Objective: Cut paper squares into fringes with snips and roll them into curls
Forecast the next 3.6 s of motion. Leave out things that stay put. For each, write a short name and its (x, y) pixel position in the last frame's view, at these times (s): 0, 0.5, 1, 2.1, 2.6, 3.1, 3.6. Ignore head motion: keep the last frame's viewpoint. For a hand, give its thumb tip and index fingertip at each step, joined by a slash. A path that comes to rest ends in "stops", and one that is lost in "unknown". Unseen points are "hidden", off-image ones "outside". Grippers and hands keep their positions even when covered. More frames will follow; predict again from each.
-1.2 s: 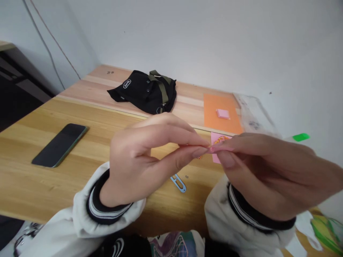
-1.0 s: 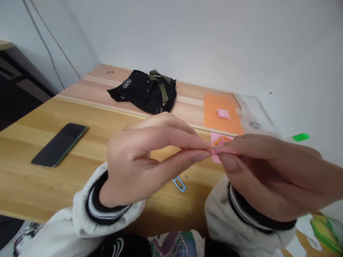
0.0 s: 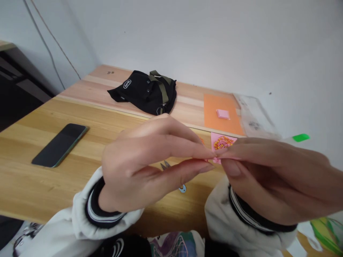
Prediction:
small folded pink paper piece: (215, 160) (217, 160) (219, 160) (217, 167) (211, 175) (201, 147) (202, 145)
left hand: (212, 162)/(222, 162) (211, 158)/(231, 164) (213, 163)/(228, 165) (210, 165)/(213, 168) (227, 169)/(204, 173) (209, 160)/(210, 143) (201, 147)/(214, 138)

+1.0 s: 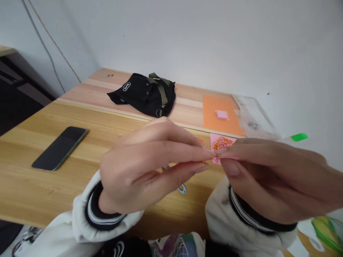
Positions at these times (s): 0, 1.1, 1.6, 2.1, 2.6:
small folded pink paper piece: (215, 160) (213, 167) (208, 175) (199, 148) (199, 146)
left hand: (210, 163)/(224, 164) (207, 165)/(209, 168) (222, 168)/(201, 173) (206, 160)/(207, 144) (199, 148)/(210, 139)

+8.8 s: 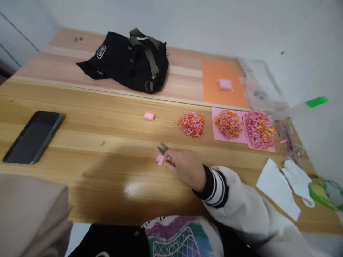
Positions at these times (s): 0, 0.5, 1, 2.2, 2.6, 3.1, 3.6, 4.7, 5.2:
right hand: (166, 162)/(165, 161) (161, 161)/(160, 161) (161, 159)/(158, 164) unknown

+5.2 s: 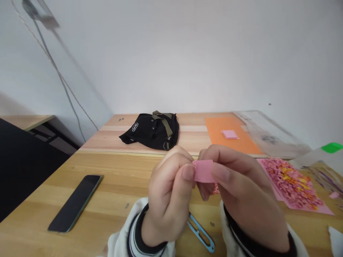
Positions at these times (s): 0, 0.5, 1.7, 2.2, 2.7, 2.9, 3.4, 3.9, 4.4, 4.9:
small folded pink paper piece: (204, 171) (204, 175) (207, 177) (209, 178) (207, 179) (209, 178) (208, 178) (212, 184) (212, 180) (215, 182)
left hand: (190, 166)/(202, 191) (189, 167)/(204, 193) (191, 171)/(206, 196) (197, 173)/(205, 200) (188, 175)/(204, 198) (197, 177)/(203, 201) (191, 177)/(204, 201) (198, 184)/(199, 205) (203, 184)/(202, 204) (206, 185)/(210, 207)
right hand: (205, 161)/(209, 184) (206, 162)/(207, 190) (204, 168)/(211, 196) (203, 171)/(214, 198) (202, 173)/(211, 198) (203, 173)/(213, 198) (204, 173)/(213, 198) (205, 179)/(219, 201) (208, 177)/(218, 203) (208, 178)/(221, 201)

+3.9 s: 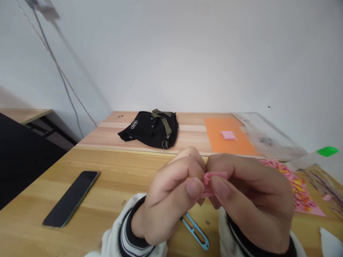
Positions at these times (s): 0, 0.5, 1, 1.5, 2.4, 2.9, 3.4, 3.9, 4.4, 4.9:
small folded pink paper piece: (211, 182) (212, 179) (214, 181) (216, 186) (215, 185) (215, 165) (212, 170) (214, 173) (213, 170) (210, 168)
left hand: (198, 182)/(197, 202) (203, 182)/(200, 202) (205, 183)/(208, 205) (203, 193)/(209, 210) (205, 187)/(206, 205) (195, 165)/(215, 164) (202, 176)/(215, 172) (200, 173)/(217, 176) (200, 177)/(214, 172) (198, 175)/(212, 170)
right hand: (205, 177)/(217, 199) (207, 175)/(217, 201) (208, 176)/(219, 199) (208, 178)/(218, 204) (209, 178)/(221, 203) (213, 165)/(208, 173) (215, 170)/(206, 177) (218, 172)/(208, 180) (212, 171)/(206, 182) (208, 168)/(202, 182)

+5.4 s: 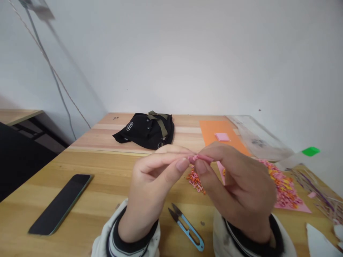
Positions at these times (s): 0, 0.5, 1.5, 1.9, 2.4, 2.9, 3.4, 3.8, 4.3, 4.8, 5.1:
small folded pink paper piece: (197, 158) (200, 158) (205, 168) (207, 166) (210, 167) (206, 173) (218, 246) hidden hidden (201, 236) (196, 232)
left hand: (186, 161)/(198, 161) (188, 159)/(198, 159) (192, 166)/(195, 168) (194, 167)/(203, 166) (194, 170)/(208, 166) (196, 175)/(209, 171) (193, 241)/(214, 252) unknown
right hand: (196, 161)/(195, 167) (193, 163)/(194, 166) (196, 173)/(203, 179) (197, 171)/(205, 178) (199, 170)/(208, 180) (196, 174)/(204, 182) (214, 242)/(204, 249) unknown

